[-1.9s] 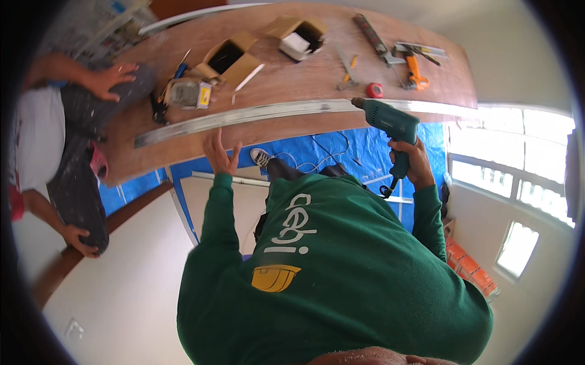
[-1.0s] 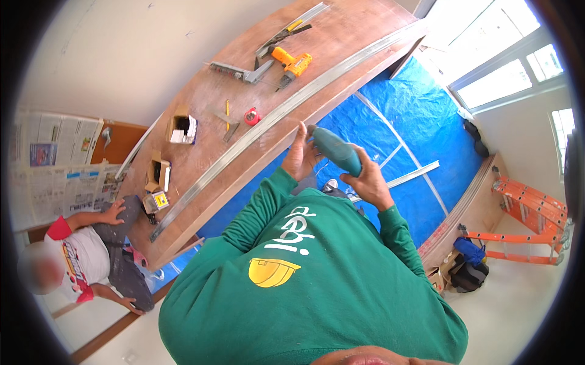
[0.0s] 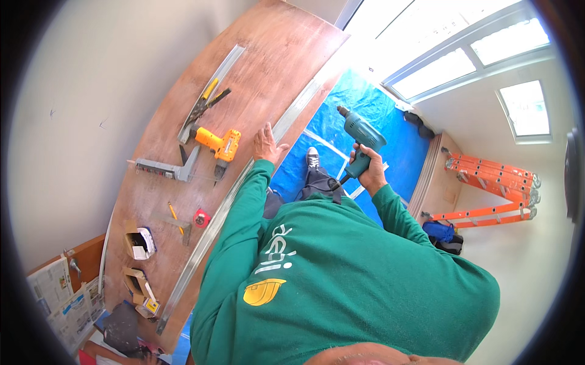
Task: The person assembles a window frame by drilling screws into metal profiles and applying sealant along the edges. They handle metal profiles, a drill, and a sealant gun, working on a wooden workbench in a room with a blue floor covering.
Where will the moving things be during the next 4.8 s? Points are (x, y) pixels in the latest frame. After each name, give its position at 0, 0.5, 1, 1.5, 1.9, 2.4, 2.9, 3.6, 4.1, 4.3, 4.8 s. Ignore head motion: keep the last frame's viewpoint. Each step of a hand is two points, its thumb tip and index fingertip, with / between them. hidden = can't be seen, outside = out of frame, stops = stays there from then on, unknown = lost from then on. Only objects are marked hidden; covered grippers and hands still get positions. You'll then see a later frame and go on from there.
teal corded drill: (364, 135) (339, 112) (266, 73) stops
long silver metal profile: (261, 151) (241, 166) (249, 170) (256, 179) (269, 119) (269, 119) (269, 119) (269, 119) (269, 119) (269, 119) (329, 60)
gray caulking gun with cartridge: (168, 171) (168, 171) (168, 171) (168, 171) (168, 171) (149, 180) (292, 109) (408, 77) (413, 40) (422, 32) (428, 17)
left hand: (288, 143)/(269, 124) (261, 158)/(252, 142) (261, 164)/(249, 148) (271, 166)/(258, 153) (208, 148)/(180, 162) (149, 167)/(151, 176) (284, 100)/(277, 103) (396, 75)/(392, 76) (411, 39)/(408, 45) (414, 33)/(405, 38) (365, 38)/(350, 28)
right hand: (361, 146)/(357, 142) (342, 130)/(333, 130) (265, 83)/(258, 90) (321, 112)/(320, 111) (321, 134)/(322, 130) (352, 158)/(353, 155) (355, 120)/(347, 90) (415, 105)/(414, 91) (416, 66)/(417, 62) (422, 48)/(420, 52) (426, 29)/(424, 33)

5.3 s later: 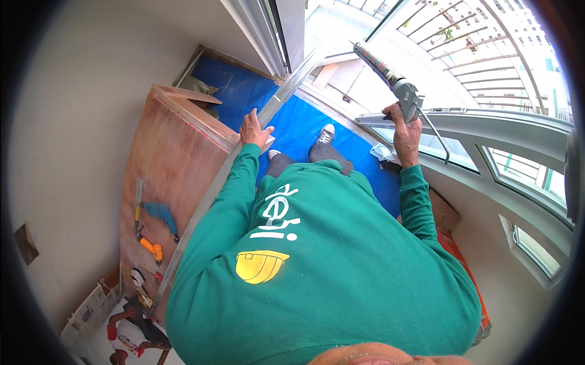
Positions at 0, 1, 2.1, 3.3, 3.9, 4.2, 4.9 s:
long silver metal profile: (224, 173) (245, 148) (281, 90) (191, 204) (273, 93) (222, 175) (231, 174)
gray caulking gun with cartridge: (395, 82) (385, 115) (393, 106) (409, 114) (405, 122) (403, 95) (372, 88)
left hand: (272, 128)/(253, 108) (263, 120)/(261, 122) (280, 94)/(275, 88) (272, 103)/(271, 93) (267, 107)/(267, 102) (269, 115)/(283, 93) (287, 118)/(275, 101)
right hand: (393, 105)/(388, 109) (392, 128)/(383, 131) (397, 124)/(390, 125) (388, 111)/(381, 112) (392, 134)/(385, 136) (392, 110)/(387, 115) (378, 104)/(380, 106)

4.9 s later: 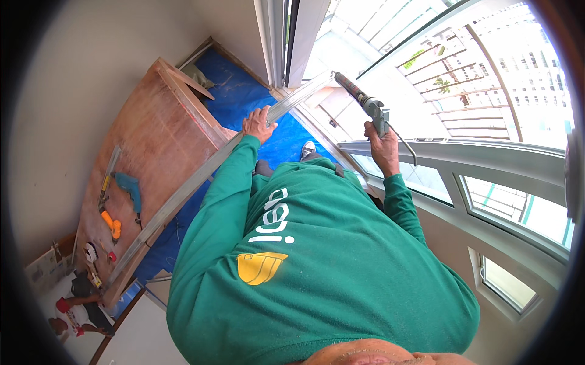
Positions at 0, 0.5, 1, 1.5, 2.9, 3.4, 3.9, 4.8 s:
long silver metal profile: (206, 172) (202, 175) (198, 175) (198, 177) (195, 178) (181, 192) (177, 199) (168, 213)
gray caulking gun with cartridge: (366, 102) (357, 111) (351, 110) (346, 114) (337, 123) (314, 141) (304, 152) (283, 175)
left hand: (275, 125)/(268, 106) (276, 126)/(268, 108) (277, 126)/(268, 107) (278, 126)/(269, 107) (279, 128)/(271, 107) (255, 146)/(248, 125) (212, 181)/(195, 165) (185, 202)/(174, 187)
right hand: (366, 124)/(367, 128) (357, 135)/(363, 137) (352, 132)/(358, 139) (350, 138)/(358, 143) (342, 149)/(349, 154) (320, 169)/(327, 174) (314, 179)/(323, 182) (297, 200)/(305, 201)

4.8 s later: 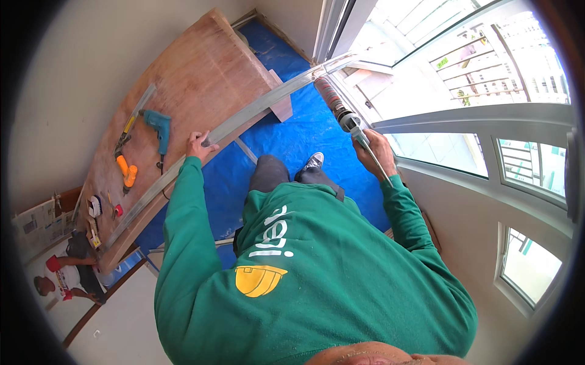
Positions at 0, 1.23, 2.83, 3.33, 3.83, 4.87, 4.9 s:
long silver metal profile: (197, 153) (181, 162) (163, 169) stops
gray caulking gun with cartridge: (343, 112) (293, 131) (284, 123) (344, 104) hidden hidden hidden
left hand: (217, 148)/(208, 131) (228, 137)/(217, 120) unknown
right hand: (355, 140)/(362, 142) (298, 158)/(310, 161) (287, 149)/(297, 146) (290, 147)/(297, 140) unknown

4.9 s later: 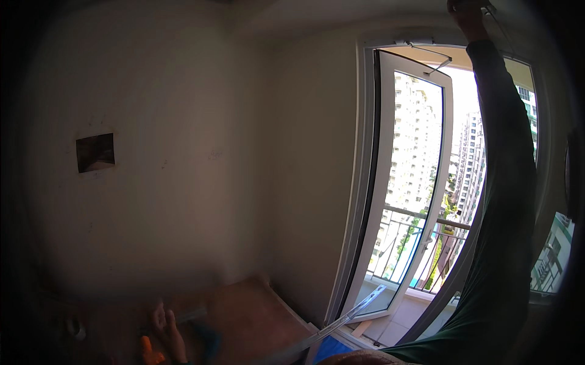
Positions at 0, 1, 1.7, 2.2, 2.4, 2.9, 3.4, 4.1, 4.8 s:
gray caulking gun with cartridge: (479, 5) hidden (316, 339) (270, 314) (258, 314) (251, 317) (254, 320) (254, 309) (229, 354)
left hand: (169, 311)/(161, 303) outside outside outside outside outside outside outside outside

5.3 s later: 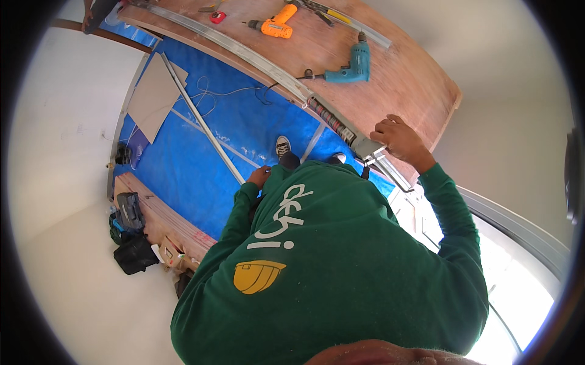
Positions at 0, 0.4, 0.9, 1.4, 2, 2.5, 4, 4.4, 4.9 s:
gray caulking gun with cartridge: (349, 134) (363, 143) (379, 124) (395, 151) (424, 148) (439, 96) (421, 86) stops
left hand: (272, 172)/(271, 167) (268, 171)/(269, 165) (268, 170)/(269, 166) (266, 166)/(266, 163) (277, 155)/(275, 151) (256, 186)/(257, 186) (231, 178)/(234, 179) (91, 125)/(89, 114) unknown
right hand: (384, 143)/(376, 139) (390, 148)/(385, 149) (392, 149)/(391, 148) (400, 174)/(397, 176) (420, 173)/(419, 170) (430, 107)/(428, 107) (283, 125)/(287, 123) (290, 125)/(296, 125) (272, 107)/(277, 108)

